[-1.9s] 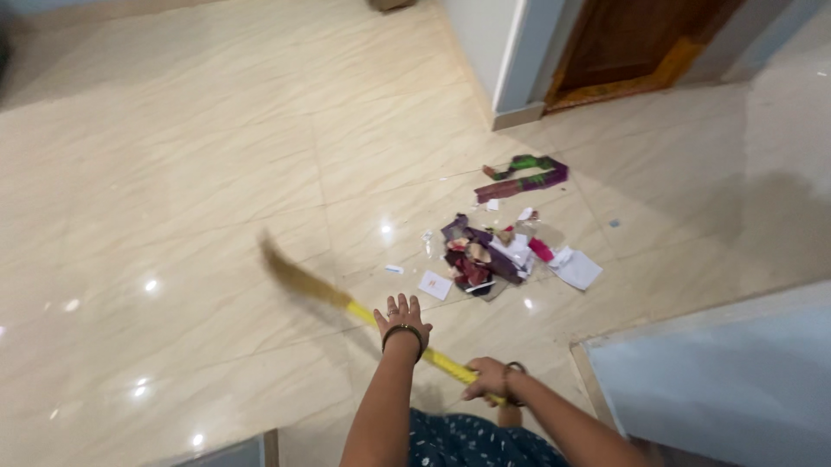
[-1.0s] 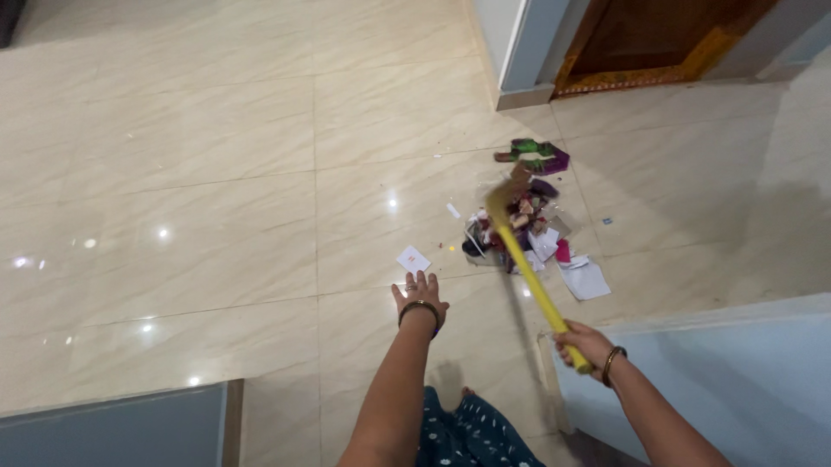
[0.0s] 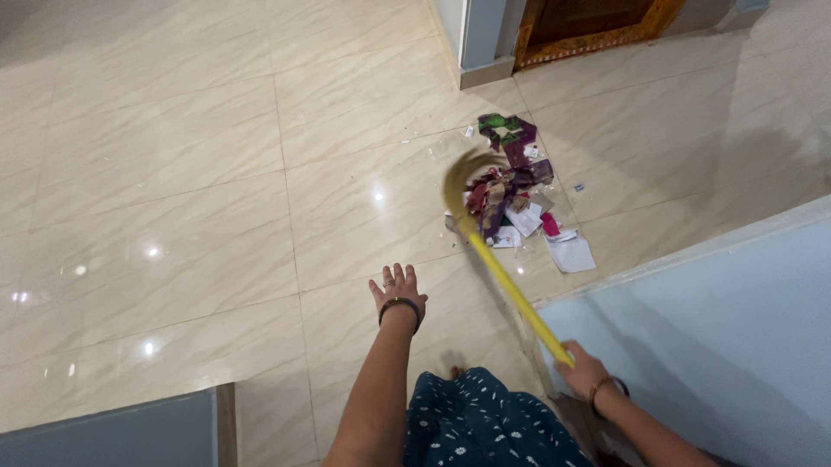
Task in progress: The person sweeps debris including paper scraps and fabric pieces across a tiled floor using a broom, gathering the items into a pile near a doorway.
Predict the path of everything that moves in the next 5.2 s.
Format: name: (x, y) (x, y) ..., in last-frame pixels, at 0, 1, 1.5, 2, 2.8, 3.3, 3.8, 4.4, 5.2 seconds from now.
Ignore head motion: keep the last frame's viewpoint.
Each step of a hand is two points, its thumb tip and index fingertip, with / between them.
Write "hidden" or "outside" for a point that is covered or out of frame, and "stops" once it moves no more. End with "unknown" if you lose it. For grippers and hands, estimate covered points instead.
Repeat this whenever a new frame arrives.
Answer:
grass broom with yellow handle: (493, 266) (504, 232) (318, 252) (397, 177) (315, 158) (472, 115) (491, 145) (498, 92) (514, 54)
heap of purple and maroon fabric scraps: (501, 196) (560, 160) (579, 164) stops
green and purple fabric strip: (508, 131) (510, 121) (523, 122) stops
folded white paper: (525, 218) (554, 192) stops
left hand: (424, 297)/(408, 265) (433, 255)/(417, 221) (362, 226)/(347, 198) (320, 200)/(309, 175) (340, 136)/(330, 115) (396, 120)/(388, 102) (439, 86)/(436, 62) (469, 55)/(474, 36) (490, 6)/outside
right hand: (559, 359)/(564, 348) (538, 290)/(538, 284) (404, 293)/(401, 278) (428, 233)/(429, 237) (384, 204)/(385, 202) (499, 179)/(504, 176) (520, 209)/(531, 197) (509, 167)/(514, 170) (509, 105)/(519, 110)

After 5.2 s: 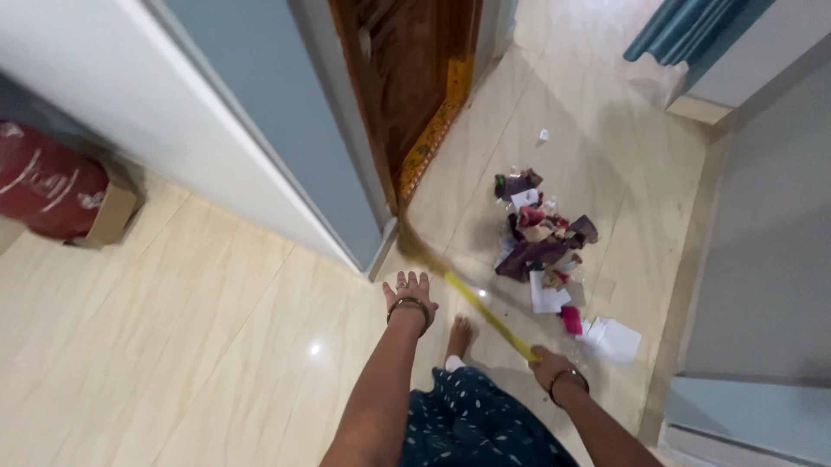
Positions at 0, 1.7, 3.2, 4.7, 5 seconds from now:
grass broom with yellow handle: (465, 291) (523, 107) (589, 140) (535, 247) (431, 258)
large white paper sheet: (614, 340) (614, 340) (614, 340) (668, 209) (664, 186)
left hand: (435, 307)/(421, 274) (525, 57)/(527, 37) (591, 67)/(616, 75) (555, 146)/(581, 166) (548, 131)/(572, 151)
right hand: (532, 362)/(534, 348) (537, 164)/(542, 165) (462, 141)/(454, 153) (438, 168)/(434, 188) (405, 178)/(391, 192)

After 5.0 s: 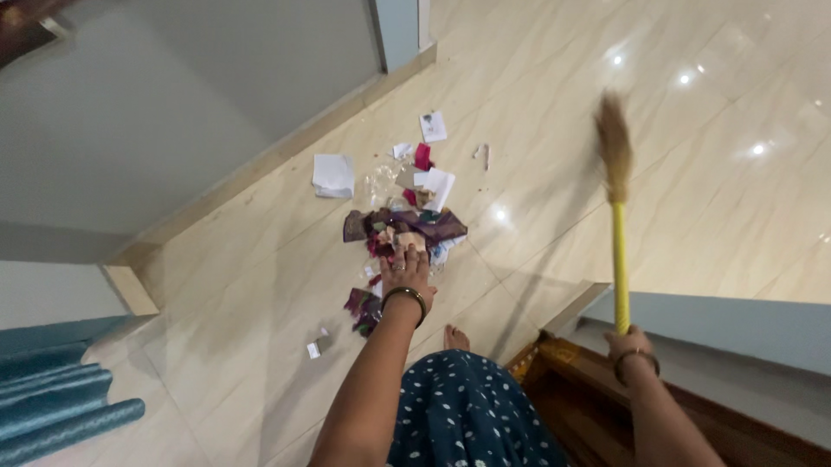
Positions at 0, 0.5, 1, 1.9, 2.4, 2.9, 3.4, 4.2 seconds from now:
grass broom with yellow handle: (618, 227) (477, 250) (378, 253) (427, 242) (340, 288) (530, 207) (352, 302) (212, 317)
bright pink fabric scrap: (423, 157) (423, 157) (284, 231) (254, 255) (254, 255) (254, 255) (242, 264) (195, 375)
large white paper sheet: (334, 175) (334, 175) (223, 233) (178, 266) (95, 353) (136, 454) stops
white card with photo: (432, 126) (432, 126) (432, 126) (432, 126) (151, 352) outside stops
folded white paper: (436, 188) (436, 188) (320, 225) (303, 239) (303, 239) (303, 239) (277, 258) (182, 422)
left hand: (434, 289)/(421, 250) (406, 318)/(393, 277) (373, 315)/(352, 275) (368, 313)/(344, 279) (341, 315)/(316, 280) (369, 303)/(344, 269) (332, 336)/(305, 303) (212, 398)/(178, 374)
right hand: (605, 340)/(623, 333) (546, 365)/(547, 348) (498, 377)/(502, 350) (503, 336)/(500, 316) (463, 369)/(460, 339) (554, 308)/(565, 301) (471, 371)/(459, 349) (320, 336)/(314, 316)

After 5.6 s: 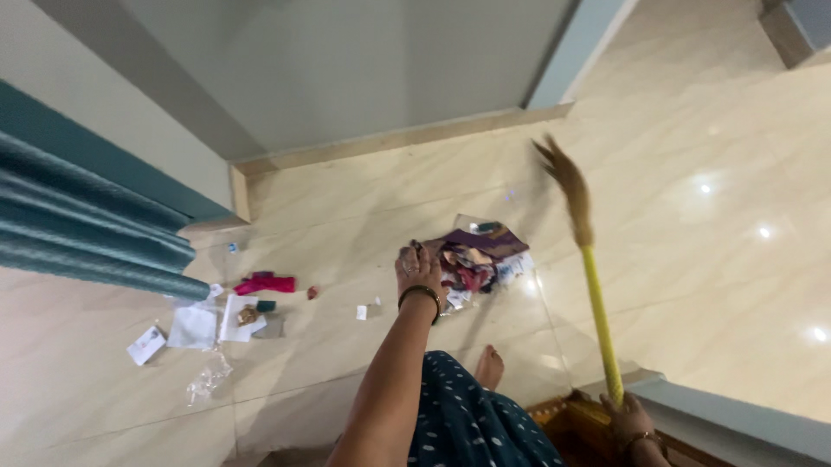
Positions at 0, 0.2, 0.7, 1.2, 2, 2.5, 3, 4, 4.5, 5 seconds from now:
grass broom with yellow handle: (590, 266) (616, 312) (463, 315) (304, 312) (597, 338) (417, 354) (345, 280) (452, 278) (579, 214) (465, 211)
heap of purple and maroon fabric scraps: (475, 256) (475, 256) (412, 246) (227, 310) (203, 333) stops
green and purple fabric strip: (420, 305) (420, 305) (420, 305) (420, 305) (380, 311) (356, 315) (290, 307) stops
large white paper sheet: (193, 327) (193, 327) (193, 327) (150, 361) (89, 417) stops
white card with orange mark: hidden hidden hidden (420, 298) (420, 298) (334, 304) (251, 310) stops
folded white paper: (240, 318) (240, 318) (240, 318) (193, 359) (198, 390) stops
left hand: (448, 289)/(435, 253) (475, 295)/(464, 257) (430, 307)/(417, 272) (378, 303)/(357, 274) (432, 305)/(419, 273) (413, 313)/(397, 281) (403, 299)/(383, 271) (462, 255)/(434, 232) (496, 223)/(471, 201) (442, 160)/(418, 144)
right hand: (592, 385)/(614, 381) (612, 411)/(632, 417) (531, 433)/(541, 407) (393, 376)/(400, 357) (635, 454)/(653, 434) (507, 409)/(505, 388) (494, 357)/(488, 347) (507, 332)/(508, 316) (628, 321)/(627, 316) (544, 279)/(542, 265)

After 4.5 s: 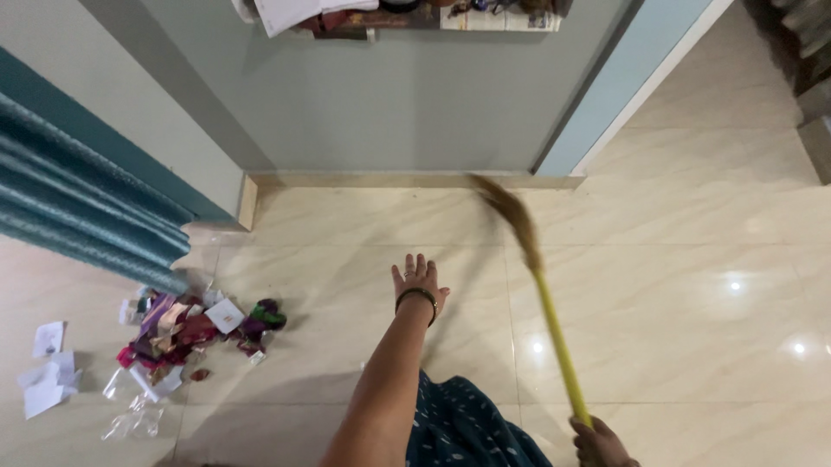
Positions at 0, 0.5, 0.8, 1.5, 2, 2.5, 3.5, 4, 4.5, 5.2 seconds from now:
grass broom with yellow handle: (544, 296) (435, 266) (362, 244) (347, 183) (353, 163) (328, 191) (359, 302) (293, 272) (349, 273) (231, 271)
heap of purple and maroon fabric scraps: (175, 328) (175, 328) (175, 328) (175, 328) (175, 328) (175, 328) (175, 328) (175, 328) (175, 328) (132, 290)
green and purple fabric strip: (262, 319) (262, 319) (262, 319) (262, 319) (262, 319) (262, 319) (262, 319) (262, 319) (262, 319) (191, 327)
left hand: (447, 289)/(430, 261) (412, 215)/(396, 196) (358, 202)/(340, 188) (299, 171)/(273, 169) (325, 155)/(298, 157) (304, 178)/(271, 179) (276, 285)/(252, 311) (310, 292)/(298, 324) (299, 283)/(289, 316) (262, 289)/(250, 321)
right hand: (569, 421)/(573, 414) (494, 355)/(499, 339) (432, 294)/(433, 281) (431, 216)/(425, 208) (423, 182)/(422, 183) (372, 203)/(379, 206) (373, 209)/(361, 223) (326, 184)/(316, 191) (356, 168)/(345, 176) (292, 190)/(285, 196)

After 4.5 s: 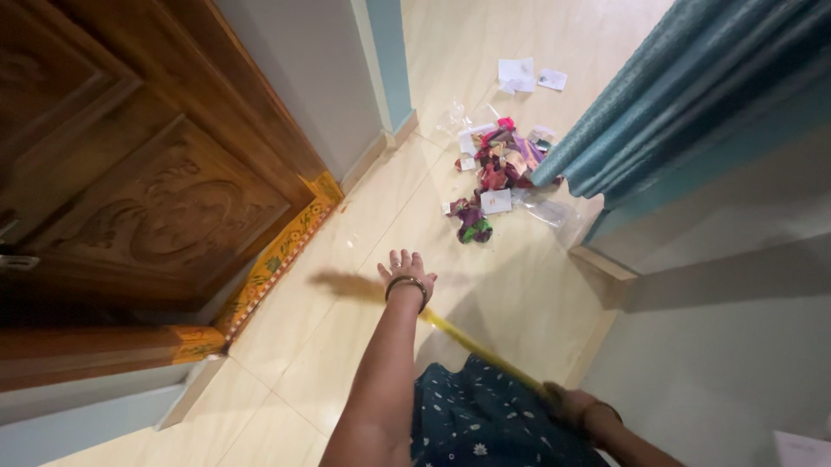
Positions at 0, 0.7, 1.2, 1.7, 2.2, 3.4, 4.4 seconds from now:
grass broom with yellow handle: (439, 323) (486, 225) (438, 222) (467, 169) (460, 116) (440, 224) (541, 182)
green and purple fabric strip: (473, 224) (492, 174) hidden hidden hidden (486, 124) (486, 124)
white card with orange mark: (496, 201) (505, 192) (515, 193) stops
teal curtain: (675, 91) (675, 91) (675, 91) (675, 91) (675, 91) outside outside
left hand: (434, 276)/(414, 253) (446, 243)/(429, 221) (426, 193)/(417, 172) (422, 171)/(419, 152) (442, 99)/(443, 79) (447, 155)/(464, 145) (446, 143)/(459, 132)
right hand: (545, 403)/(549, 384) (540, 319)/(544, 309) (487, 308)/(483, 312) (476, 265)/(493, 252) (472, 199)/(481, 194) (364, 253)/(361, 258) (470, 240)/(479, 247)

